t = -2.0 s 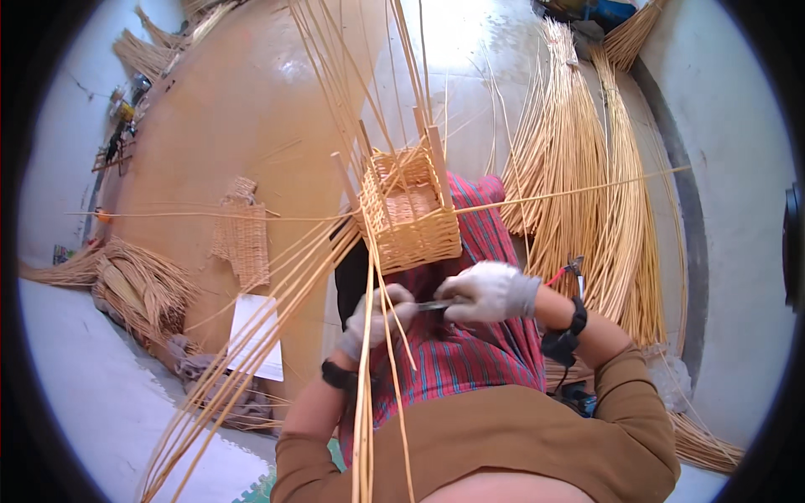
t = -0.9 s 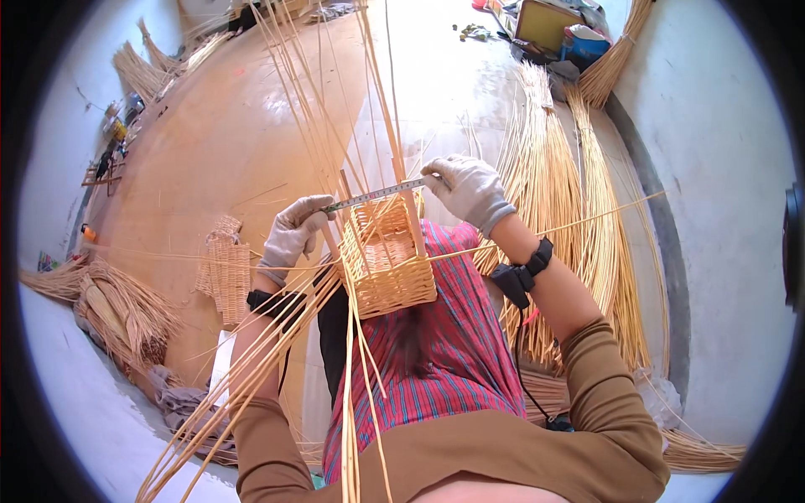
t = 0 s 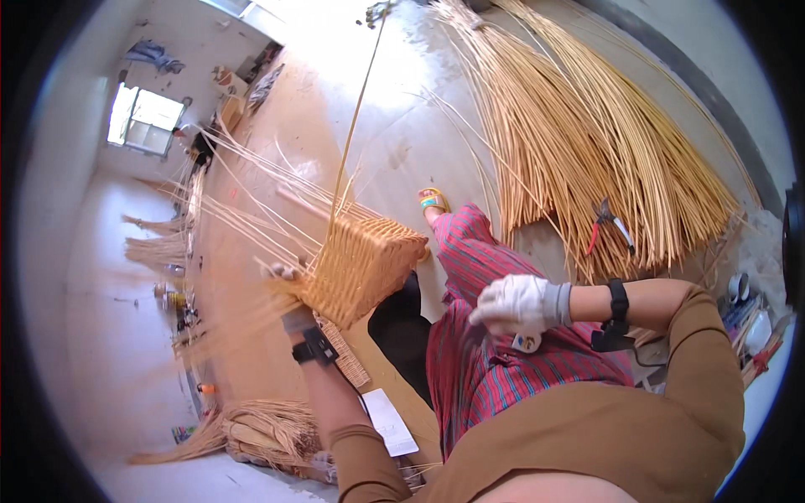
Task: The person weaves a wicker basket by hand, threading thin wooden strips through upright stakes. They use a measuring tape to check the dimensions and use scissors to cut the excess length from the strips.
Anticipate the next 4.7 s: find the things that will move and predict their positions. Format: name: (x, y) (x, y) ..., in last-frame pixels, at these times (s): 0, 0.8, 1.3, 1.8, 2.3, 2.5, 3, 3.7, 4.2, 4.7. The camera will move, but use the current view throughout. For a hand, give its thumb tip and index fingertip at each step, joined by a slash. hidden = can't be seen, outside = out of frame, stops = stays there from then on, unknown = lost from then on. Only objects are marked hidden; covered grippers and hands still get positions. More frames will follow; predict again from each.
partly woven wicker basket with long strips: (361, 267) (399, 244) (404, 243) (419, 240) (390, 282) (407, 289) (417, 277) (396, 280) (413, 273) (416, 275)
left hand: (269, 271)/(280, 267) (433, 216)/(445, 227) (433, 218)/(446, 232) (372, 171)/(393, 181) (317, 272)/(325, 265) (338, 297)/(342, 280) (425, 328)/(403, 309) (377, 372)/(393, 368) (414, 295)/(407, 289) (421, 293)/(413, 297)
right hand: (494, 330)/(476, 321) (388, 135)/(413, 136) (391, 133)/(415, 133) (389, 120)/(405, 120) (347, 218)/(370, 208) (365, 237)/(389, 227) (438, 390)/(422, 388) (409, 349)/(388, 340) (446, 235)/(442, 229) (464, 255)/(457, 240)

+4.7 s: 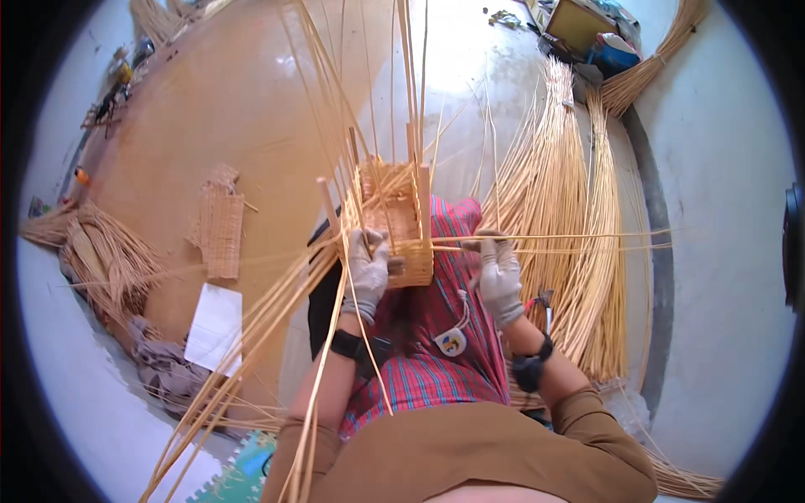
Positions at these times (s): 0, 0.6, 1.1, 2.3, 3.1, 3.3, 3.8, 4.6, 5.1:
partly woven wicker basket with long strips: (392, 224) (387, 225) (385, 222) (394, 222) (388, 231) (392, 221) (399, 221) (390, 222) (412, 218)
left hand: (387, 242)/(377, 239) (393, 232)/(371, 239) (334, 282)/(326, 276) (362, 269)/(335, 243) (370, 247)/(346, 218) (379, 243)/(348, 216) (388, 267)/(383, 250) (433, 257)/(424, 216) (358, 267)/(356, 240)
right hand: (471, 243)/(475, 227) (440, 158)/(452, 143) (409, 274)/(416, 235) (458, 226)/(455, 221) (367, 166)/(373, 112) (440, 226)/(443, 212) (495, 239)/(493, 233) (504, 196)/(501, 193) (373, 177)/(405, 174)

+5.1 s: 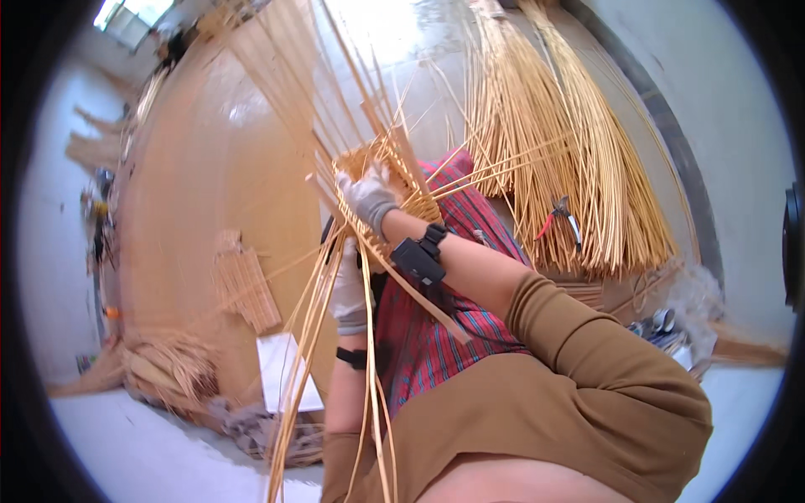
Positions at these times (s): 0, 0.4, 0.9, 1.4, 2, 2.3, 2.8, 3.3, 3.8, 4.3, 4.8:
partly woven wicker basket with long strips: (390, 195) (397, 195) (392, 194) (381, 200) (374, 208) (373, 208) (366, 219) (362, 216) (376, 201) stops
left hand: (365, 261)/(350, 239) (370, 263)/(345, 250) (375, 262)/(347, 253) (381, 227)/(351, 209) (386, 216)/(372, 230) (391, 222)/(362, 216) (356, 298)/(357, 292) (318, 278)/(312, 266) (371, 235)/(339, 216) (372, 236)/(347, 223) (367, 230)/(328, 219)
right hand: (337, 178)/(367, 160) (331, 193)/(349, 166) (330, 209)/(331, 190) (443, 205)/(439, 200) (446, 184)/(437, 178) (461, 177)/(454, 189) (381, 351)/(361, 342) (424, 320)/(431, 305) (440, 184)/(432, 179) (356, 190)/(344, 181) (442, 183)/(441, 170)

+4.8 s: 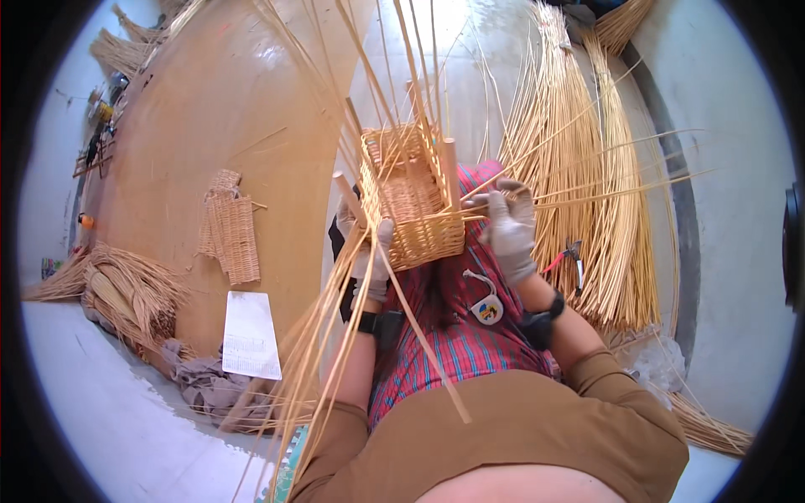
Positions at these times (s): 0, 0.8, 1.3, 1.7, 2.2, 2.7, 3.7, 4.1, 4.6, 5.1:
partly woven wicker basket with long strips: (410, 197) (406, 193) (395, 200) (412, 194) (403, 192) (412, 196) (427, 200) (416, 196) stops
left hand: (395, 219)/(354, 195) (421, 206)/(420, 215) (447, 230)/(421, 185) (406, 233)/(389, 206) (444, 142)/(411, 114) (395, 269)/(391, 254) (360, 254)/(356, 246) (403, 266)/(397, 243) (421, 268)/(405, 240) (400, 224)/(376, 213)
right hand: (490, 197)/(492, 184) (447, 95)/(462, 55) (524, 150)/(515, 133) (454, 183)/(455, 155) (428, 201)/(440, 195) (448, 183)/(459, 155) (391, 326)/(374, 328) (465, 191)/(469, 180) (467, 189)/(471, 181) (468, 192)/(476, 186)

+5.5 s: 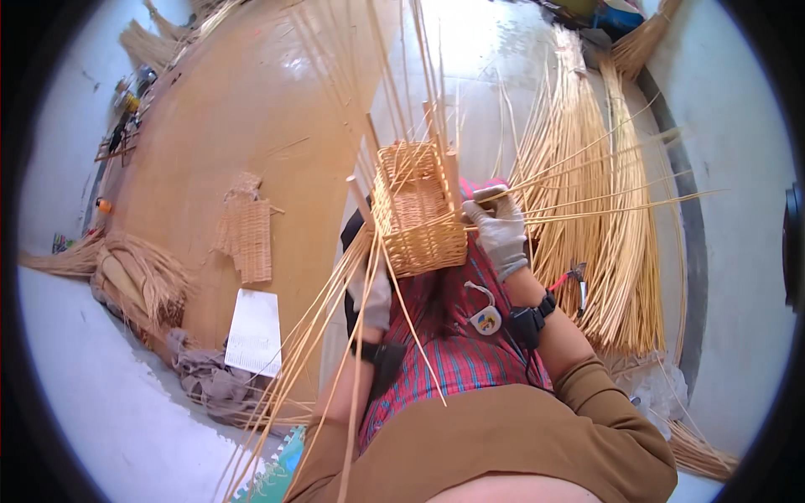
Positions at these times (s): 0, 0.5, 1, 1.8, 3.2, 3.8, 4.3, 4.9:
partly woven wicker basket with long strips: (418, 207) (417, 219) (412, 214) (423, 209) (435, 208) (420, 213) stops
left hand: (383, 256)/(370, 243) (410, 220)/(415, 209) (425, 216)/(423, 221) (376, 265)/(378, 258) (308, 302)/(305, 300) (385, 256)/(384, 212) (405, 240)/(391, 223) (399, 229)/(385, 220)
right hand: (466, 204)/(475, 198) (404, 174)/(387, 137) (505, 213)/(495, 206) (556, 202)/(574, 198) (415, 282)/(420, 274) (383, 309)/(383, 298) (493, 217)/(488, 221) (462, 208)/(461, 194)

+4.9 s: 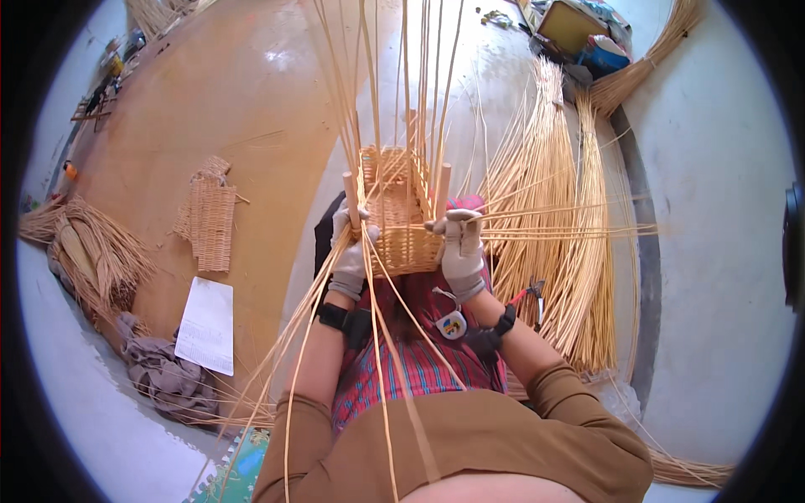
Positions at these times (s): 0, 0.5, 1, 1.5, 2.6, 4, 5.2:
left hand: (375, 228)/(363, 217) (372, 224)/(350, 216) (414, 212)/(411, 225) (436, 242)/(425, 188) (476, 185)/(456, 145) (384, 267)/(378, 232) (352, 259)/(349, 258)
right hand: (442, 212)/(443, 199) (478, 212)/(478, 209) (440, 143)/(446, 108) (519, 178)/(512, 165) (418, 201)/(429, 193) (449, 223)/(440, 222) (358, 313)/(345, 294)

